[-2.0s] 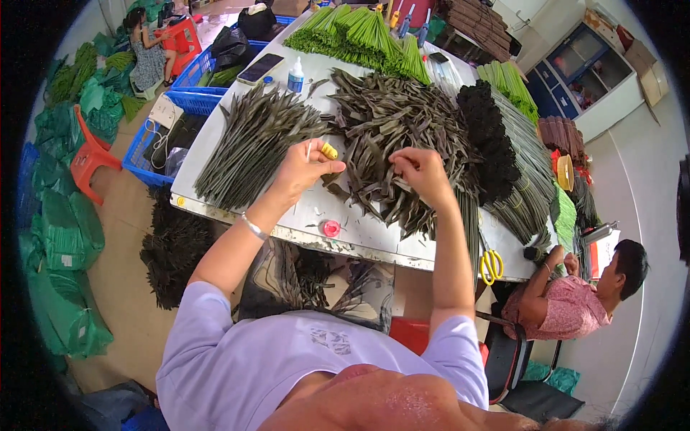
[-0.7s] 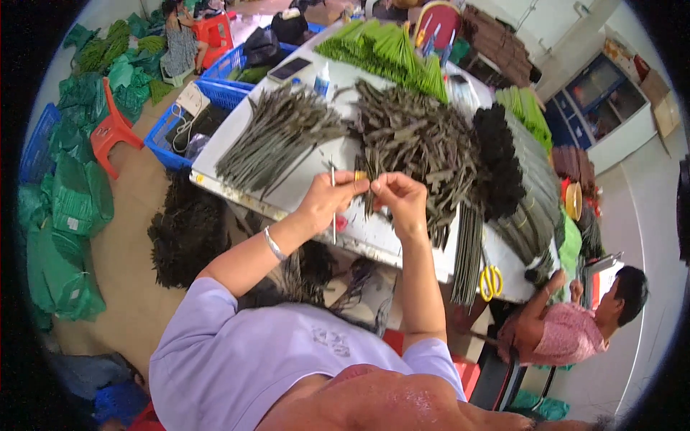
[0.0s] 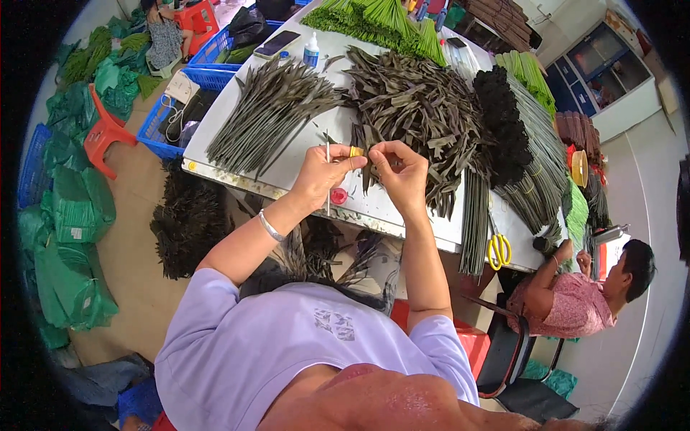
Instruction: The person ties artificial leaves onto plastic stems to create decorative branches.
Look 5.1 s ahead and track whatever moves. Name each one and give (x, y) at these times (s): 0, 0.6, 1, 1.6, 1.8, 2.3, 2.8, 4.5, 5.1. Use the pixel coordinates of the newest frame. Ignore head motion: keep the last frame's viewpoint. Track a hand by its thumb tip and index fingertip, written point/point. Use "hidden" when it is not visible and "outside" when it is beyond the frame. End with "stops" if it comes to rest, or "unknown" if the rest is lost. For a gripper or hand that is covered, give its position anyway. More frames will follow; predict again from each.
thin white applicator stick: (328, 172) (307, 159) (328, 138) (323, 142) (329, 182) (330, 181) (327, 185) (304, 142) (292, 162)
dark artificial leaf: (367, 164) (337, 134) hidden hidden hidden hidden hidden hidden hidden
dark artificial leaf: hidden hidden hidden (423, 74) (380, 131) (369, 168) (365, 176) (366, 191) (366, 191)
left hand: (363, 160)/(364, 158) (337, 144)/(337, 145) (349, 146)/(356, 143) (352, 142)/(362, 147) (358, 138)/(368, 148) (359, 158)/(359, 157) (359, 163)/(358, 163) (334, 140)/(342, 136) (320, 141)/(330, 149)
right hand: (374, 153)/(377, 151) (390, 144)/(393, 147) (382, 90)/(392, 90) (426, 75)/(423, 71) (405, 134)/(388, 119) (386, 163)/(386, 158) (372, 165)/(375, 165) (402, 87)/(404, 83) (400, 70)/(397, 67)

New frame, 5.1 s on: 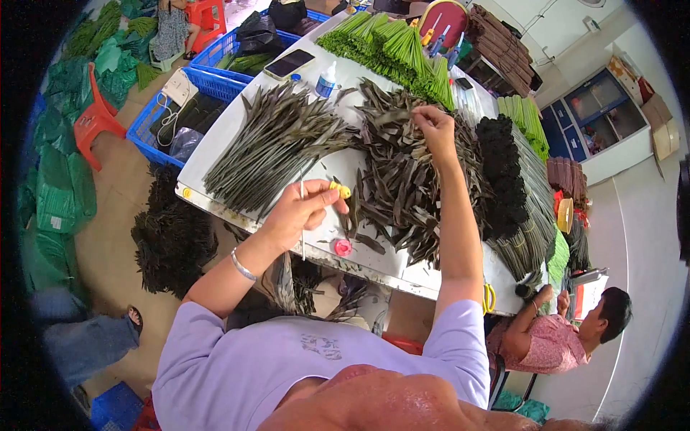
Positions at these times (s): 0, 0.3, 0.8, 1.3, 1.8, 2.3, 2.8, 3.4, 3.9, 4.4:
thin white applicator stick: (302, 210) (307, 214) (289, 238) (330, 291) (356, 332) (400, 354) (444, 308) (476, 268) hidden hidden
thin dark green plastic stem: hidden hidden hidden hidden hidden hidden hidden (477, 247) (495, 248) (495, 267)
left hand: (335, 193)/(344, 201) (339, 195)/(348, 204) (319, 209)/(326, 217) (329, 232)/(355, 249) (349, 287)/(372, 299) (363, 336)/(375, 340) (352, 337)/(358, 342) (338, 267)/(338, 267) (345, 209)/(341, 194) (426, 304)/(431, 299)
right hand: (417, 116)/(414, 113) (397, 141)/(398, 138) (404, 134)/(407, 136) (358, 296)/(347, 290) (364, 356)/(364, 338) (394, 357)/(381, 357) (456, 274)/(462, 274) (466, 263)/(468, 267) (485, 272)/(476, 272) (493, 272)/(482, 279)

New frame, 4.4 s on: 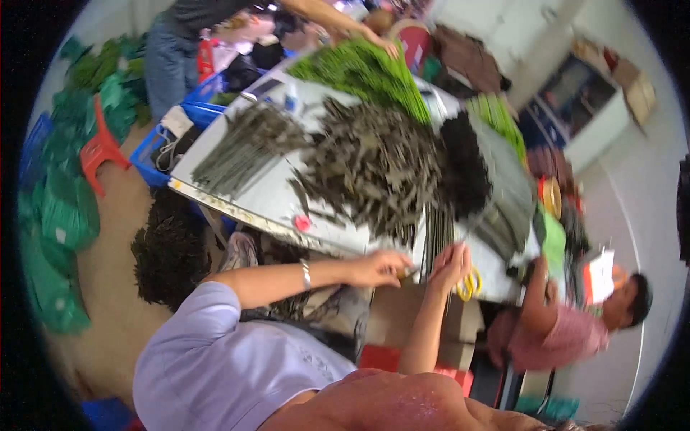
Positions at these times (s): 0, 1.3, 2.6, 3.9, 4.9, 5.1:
thin white applicator stick: hidden (339, 238) (316, 271) (330, 284) hidden hidden
dark artificial leaf: (408, 274) (276, 226) (273, 228) (288, 229) (211, 205) (217, 207)
thin dark green plastic stem: (466, 237) (308, 212) (291, 265) (308, 262) (248, 250) (251, 250)
left hand: (397, 283)/(401, 278) (292, 241)/(291, 244) (278, 249)/(283, 244) (295, 253)/(302, 258) (227, 224)/(235, 229) (231, 224)/(239, 230)
right hand: (465, 243)/(455, 252) (323, 246)/(327, 260) (295, 274)/(296, 274) (306, 267)/(310, 270) (262, 207)/(269, 219) (268, 204)/(275, 223)

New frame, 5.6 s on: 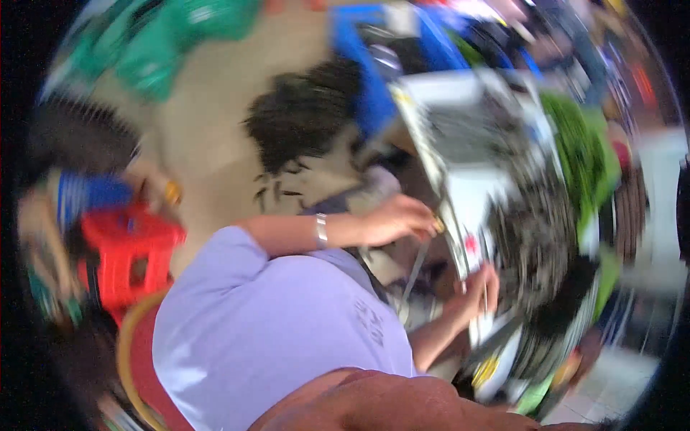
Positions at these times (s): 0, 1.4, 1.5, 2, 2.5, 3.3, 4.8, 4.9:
thin white applicator stick: (484, 296) (477, 295) (475, 295) (472, 323) (462, 321) (458, 332) (457, 308) (456, 310)
dark artificial leaf: (447, 215) (467, 217) (469, 218) (473, 231) (475, 230) (505, 267) (504, 246) (497, 247)
thin dark green plastic stem: (416, 269) (436, 279) (437, 280) (440, 289) (440, 290) (475, 300) (469, 283) (467, 282)
dark artificial leaf: hidden hidden hidden hidden hidden (490, 229) (513, 235) (512, 237)
left hand: (431, 221)/(435, 225) (452, 238)/(454, 244) (453, 240)/(455, 246) (457, 254)/(458, 258) (457, 257)/(458, 261) (478, 225)/(490, 227) (466, 271)/(471, 268) (465, 268)/(471, 266)
right hand: (491, 268)/(481, 270) (482, 269)/(467, 269) (482, 270)/(467, 270) (484, 313)/(464, 307) (469, 302)/(459, 302) (467, 305)/(468, 307) (477, 282)/(481, 286) (475, 282)/(478, 286)

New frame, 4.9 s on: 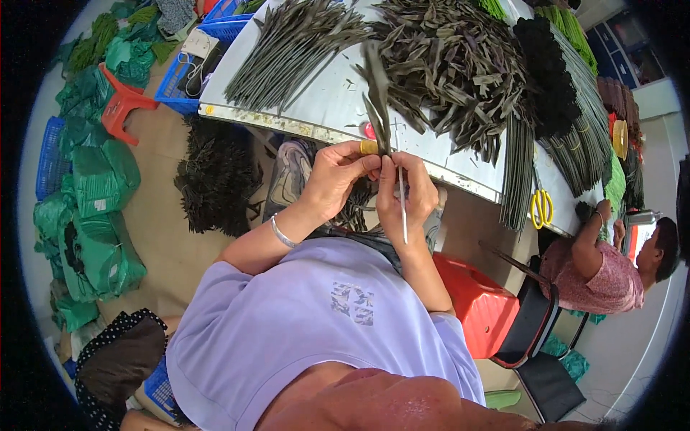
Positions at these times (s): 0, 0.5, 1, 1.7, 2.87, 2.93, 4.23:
thin white applicator stick: (403, 203) (404, 218) (407, 213) (385, 200) (415, 210) (416, 211) (376, 204)
dark artificial leaf: (375, 110) (365, 118) (364, 131) (343, 123) (332, 117) (332, 117) (317, 87)
thin dark green plastic stem: (388, 167) (386, 183) (392, 188) (370, 173) (370, 201) (370, 201) (343, 146)
dark artificial leaf: (376, 86) (360, 108) (359, 121) (337, 120) (325, 113) (325, 113) (307, 88)
left hand: (374, 158)/(380, 149) (366, 152)/(374, 148) (361, 158)/(366, 144) (360, 160)/(363, 159) (350, 159)/(356, 158) (351, 160)/(356, 159) (343, 143)/(348, 145)
right hand: (392, 161)/(397, 160) (389, 187)/(393, 186) (392, 183)/(395, 184) (374, 180)/(375, 177) (408, 186)/(391, 196) (405, 184)/(390, 196) (369, 167)/(366, 163)

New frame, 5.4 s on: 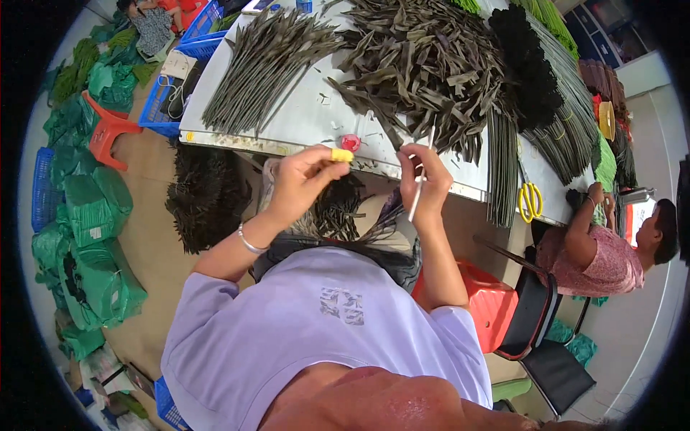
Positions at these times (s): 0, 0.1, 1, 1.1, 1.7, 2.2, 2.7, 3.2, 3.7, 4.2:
thin white applicator stick: (420, 181) (418, 197) (499, 164) (497, 161) (427, 232) (415, 232) (411, 231) (405, 222) (405, 232) (387, 220)
dark artificial leaf: (389, 129) (385, 140) (376, 159) (375, 159) (379, 158) (370, 163) (374, 142) (376, 154) (369, 154) (341, 149)
thin dark green plastic stem: hidden hidden hidden hidden (395, 141) (386, 149) (388, 193) (387, 196) (385, 201) (360, 196)
left hand: (346, 169)/(347, 160) (364, 171)/(369, 164) (379, 186)/(382, 181) (379, 188)/(382, 183) (386, 190)/(392, 181) (387, 193)/(386, 184) (374, 162)/(376, 168) (371, 159)/(379, 161) (376, 187)/(379, 169) (352, 182)/(357, 181)
right hand: (403, 157)/(406, 149) (399, 170)/(403, 166) (491, 160)/(497, 163) (489, 159)/(496, 161) (404, 195)/(409, 189) (395, 200)/(400, 199) (391, 205)/(397, 208) (389, 201)/(392, 203) (386, 205)/(389, 207) (363, 200)/(364, 202)

